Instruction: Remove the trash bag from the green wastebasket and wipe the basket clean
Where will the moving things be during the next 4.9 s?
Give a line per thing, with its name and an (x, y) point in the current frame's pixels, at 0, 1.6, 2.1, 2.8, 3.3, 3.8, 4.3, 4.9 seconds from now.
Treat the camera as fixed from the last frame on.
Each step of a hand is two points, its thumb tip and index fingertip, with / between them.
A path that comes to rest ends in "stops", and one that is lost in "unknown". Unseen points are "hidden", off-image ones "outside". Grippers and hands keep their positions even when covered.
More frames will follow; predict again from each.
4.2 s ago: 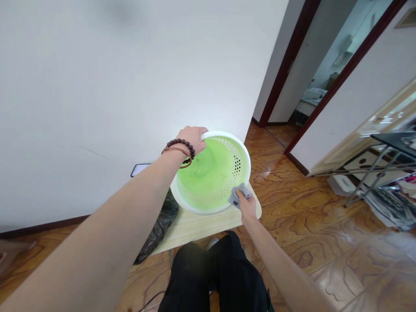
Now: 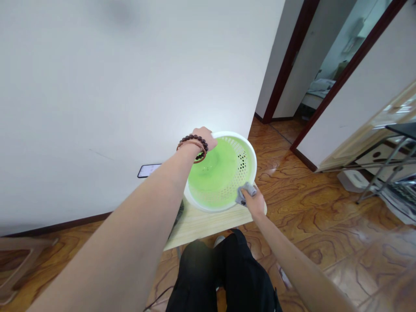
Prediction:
green plastic wastebasket: (220, 171) (219, 170) (216, 173) (217, 199) (220, 203) (225, 210) (223, 209) (221, 208)
small gray cloth: (245, 192) (223, 205) (233, 213) (250, 227) (219, 207) (217, 238) (212, 223) (215, 239)
left hand: (212, 143)/(211, 141) (208, 146)/(208, 141) (203, 149)/(203, 134) (214, 245)/(205, 236) (218, 253)/(208, 243) (206, 260)/(199, 255) (213, 257)/(202, 248) (206, 257)/(199, 251)
right hand: (241, 190)/(245, 190) (223, 198)/(223, 200) unknown

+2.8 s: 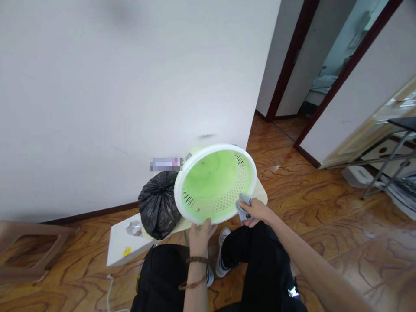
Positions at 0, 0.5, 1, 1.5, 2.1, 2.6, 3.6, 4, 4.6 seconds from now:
green plastic wastebasket: (215, 183) (217, 186) (222, 193) (220, 191) (218, 191) (215, 175) (206, 167) (206, 166) (214, 163)
small gray cloth: (243, 206) (217, 190) (215, 217) (211, 204) (213, 216) (214, 199) (212, 185) (216, 184) (213, 186)
left hand: (212, 218)/(204, 212) (214, 224)/(207, 217) (205, 231)/(200, 228) (210, 227)/(202, 222) (205, 227)/(200, 224) (187, 173)/(182, 165) (207, 143)/(209, 139) (206, 142)/(205, 133) (209, 139)/(211, 134)
right hand: (239, 205)/(244, 209) (224, 192)/(220, 191) (222, 221)/(216, 214) (219, 208)/(211, 200) (221, 231)/(211, 215) (216, 208)/(211, 199) (212, 198)/(209, 186) (217, 191)/(212, 185) (213, 198)/(208, 185)

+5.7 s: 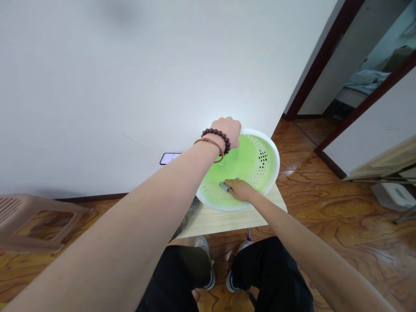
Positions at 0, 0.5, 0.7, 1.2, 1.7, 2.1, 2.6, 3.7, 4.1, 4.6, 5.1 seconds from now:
small gray cloth: (226, 185) (227, 184) (224, 182) (227, 194) (232, 176) (234, 201) (229, 186) (229, 194) (232, 189) (227, 203) (230, 185)
right hand: (230, 190)/(224, 185) (231, 185)/(227, 184) (227, 184)/(228, 180) (236, 198)/(226, 194) (243, 183)/(234, 179) (242, 207)/(229, 202) (237, 186)/(232, 184) (236, 202)/(225, 194) (244, 197)/(231, 186) (237, 207)/(225, 200) (238, 186)/(231, 182)

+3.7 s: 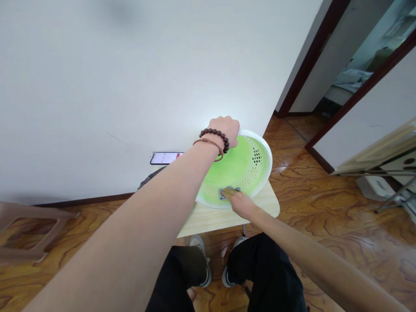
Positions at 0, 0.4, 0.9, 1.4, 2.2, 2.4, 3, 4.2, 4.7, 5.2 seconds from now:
small gray cloth: (226, 192) (230, 187) (225, 201) (227, 183) (222, 181) (215, 187) (223, 180) (219, 195) (221, 177) (217, 204)
right hand: (234, 200)/(222, 193) (242, 195)/(229, 185) (234, 205)/(222, 198) (235, 184)/(227, 180) (228, 182)/(222, 178) (224, 192)/(215, 184) (233, 187)/(224, 178) (227, 200)/(217, 192) (230, 182)/(222, 176) (227, 210)/(215, 201)

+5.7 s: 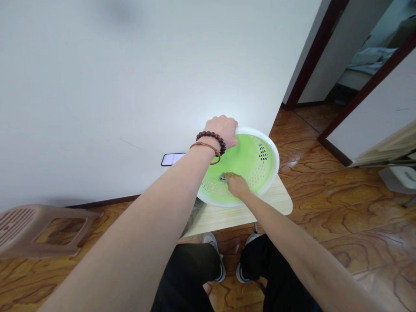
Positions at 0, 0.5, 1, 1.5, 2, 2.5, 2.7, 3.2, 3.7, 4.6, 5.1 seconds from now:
small gray cloth: (224, 178) (226, 212) (223, 179) (220, 183) (223, 184) (228, 184) (229, 186) (228, 178) (232, 209) (227, 172) (227, 172)
left hand: (234, 138)/(233, 133) (234, 138)/(234, 132) (225, 139)/(225, 134) (227, 142)/(224, 135) (236, 135)/(231, 124) (227, 139)/(235, 120) (230, 139)/(237, 129) (233, 138)/(234, 133) (233, 138)/(235, 130) (235, 138)/(235, 132) (233, 138)/(232, 133)
right hand: (229, 180)/(223, 174) (237, 212)/(224, 203) (220, 186)/(223, 175) (223, 211)/(220, 181) (230, 212)/(223, 183) (234, 212)/(227, 182) (229, 196)/(228, 185) (236, 181)/(229, 178) (243, 208)/(231, 205) (232, 175)/(227, 172) (232, 175)/(226, 167)

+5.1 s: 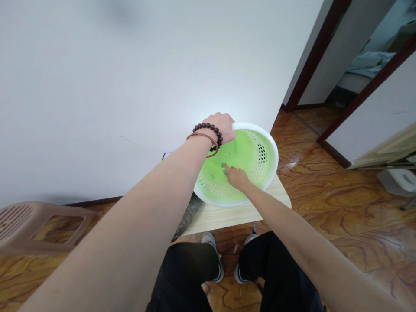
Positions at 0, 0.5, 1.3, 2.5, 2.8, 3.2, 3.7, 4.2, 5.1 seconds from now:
small gray cloth: (226, 171) (225, 178) (226, 176) (234, 186) (222, 201) (222, 178) (224, 199) (214, 191) (216, 189)
right hand: (230, 174)/(224, 166) (231, 179)/(222, 178) (231, 182)/(228, 177) (236, 192)/(230, 187) (232, 204)/(221, 195) (225, 180)/(222, 177) (233, 202)/(224, 192) (221, 195)/(214, 186) (220, 194)/(214, 186)

